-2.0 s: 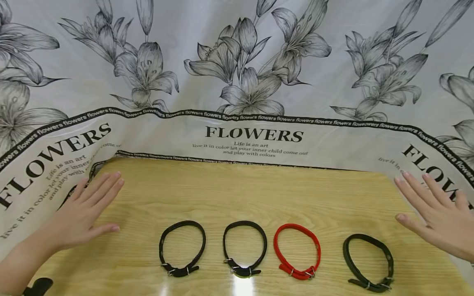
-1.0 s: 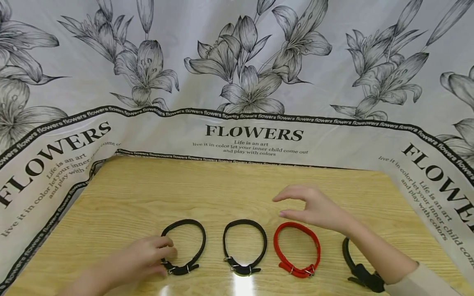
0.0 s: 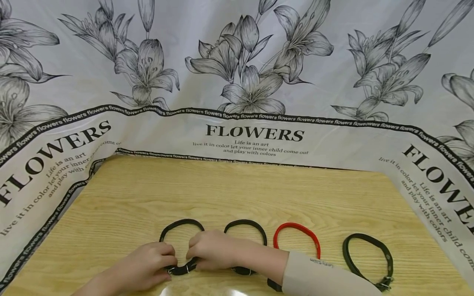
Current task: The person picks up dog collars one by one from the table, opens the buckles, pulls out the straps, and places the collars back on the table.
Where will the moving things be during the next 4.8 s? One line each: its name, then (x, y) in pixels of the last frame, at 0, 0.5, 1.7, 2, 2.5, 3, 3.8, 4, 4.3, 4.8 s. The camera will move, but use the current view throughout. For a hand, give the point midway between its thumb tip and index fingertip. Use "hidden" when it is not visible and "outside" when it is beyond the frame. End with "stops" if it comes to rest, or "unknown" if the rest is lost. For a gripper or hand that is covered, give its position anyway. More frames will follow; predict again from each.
black dog collar: (182, 247) (182, 246) (210, 220) (221, 214) (231, 210) (237, 208) (237, 209) (241, 207) stops
left hand: (183, 272) (182, 270) (212, 225) (221, 213) (227, 203) (232, 200) (235, 200) (237, 198) (242, 194) (247, 196)
right hand: (200, 264) (199, 266) (233, 222) (244, 212) (251, 198) (249, 193) (251, 195) (252, 194) (251, 195) (247, 197)

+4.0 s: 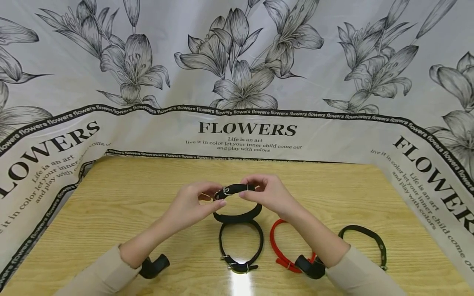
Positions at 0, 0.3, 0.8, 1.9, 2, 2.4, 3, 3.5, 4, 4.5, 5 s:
black dog collar: (237, 204) (240, 203) (238, 204) (239, 202) (239, 202) (238, 203) (237, 202) (230, 200) (229, 198) (231, 201) (229, 204)
left hand: (233, 195) (237, 191) (242, 193) (237, 187) (237, 187) (236, 185) (234, 184) (239, 191) (241, 193) (238, 196) (238, 197)

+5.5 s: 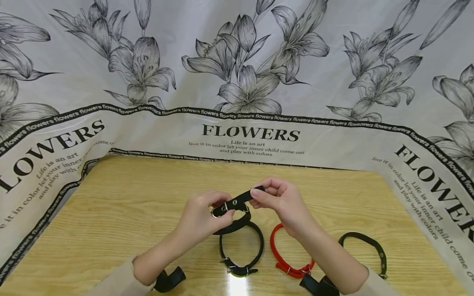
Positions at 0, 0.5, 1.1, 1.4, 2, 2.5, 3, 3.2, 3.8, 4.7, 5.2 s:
black dog collar: (233, 212) (235, 210) (242, 205) (243, 207) (244, 206) (242, 203) (238, 206) (238, 209) (237, 211) stops
left hand: (240, 207) (242, 206) (237, 206) (236, 203) (237, 202) (230, 200) (226, 200) (230, 200) (240, 201) (244, 205) (244, 206)
right hand: (258, 192) (269, 187) (279, 181) (265, 194) (261, 196) (269, 192) (267, 197) (267, 199) (262, 201) (250, 203) (248, 206)

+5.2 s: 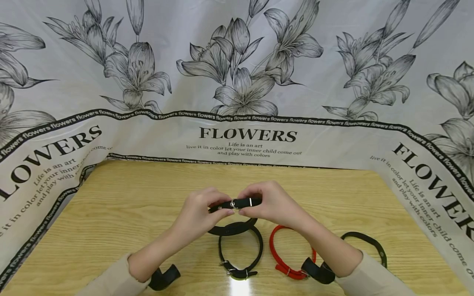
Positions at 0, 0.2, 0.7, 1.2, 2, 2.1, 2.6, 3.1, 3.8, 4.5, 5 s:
black dog collar: (233, 216) (231, 217) (233, 215) (236, 217) (240, 185) (238, 179) (244, 159) (246, 153) (242, 167) stops
left hand: (241, 208) (238, 209) (235, 208) (223, 197) (193, 161) (191, 159) (189, 151) (188, 148) (195, 160) (192, 163) (190, 167)
right hand: (245, 207) (245, 209) (254, 207) (270, 192) (307, 161) (310, 158) (326, 144) (323, 144) (309, 164) (314, 168) (317, 167)

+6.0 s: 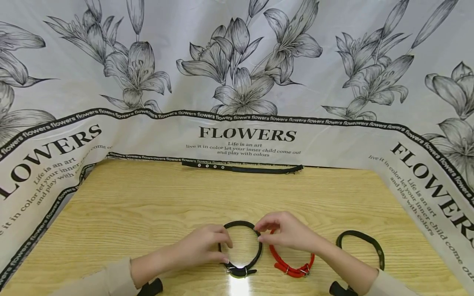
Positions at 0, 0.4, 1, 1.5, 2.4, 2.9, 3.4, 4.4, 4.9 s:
black dog collar: (241, 248) (241, 248) (240, 247) (239, 239) (244, 225) (246, 222) (247, 225) (237, 213) (237, 216)
left hand: (238, 252) (247, 271) (247, 273) (246, 256) (247, 222) (249, 220) (248, 213) stops
right hand: (264, 232) (253, 269) (251, 270) (249, 256) (248, 221) (251, 219) (255, 215) (258, 206) (258, 205)

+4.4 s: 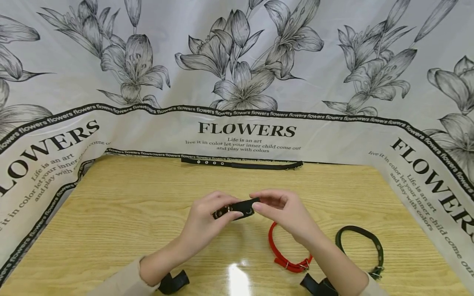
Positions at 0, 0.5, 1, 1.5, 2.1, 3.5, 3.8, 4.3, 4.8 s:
left hand: (250, 209) (248, 208) (249, 212) (249, 214) (254, 219) (248, 205) (246, 203) (242, 202) (237, 204)
right hand: (259, 202) (258, 201) (264, 201) (263, 203) (262, 205) (249, 202) (250, 199) (252, 209) (260, 205)

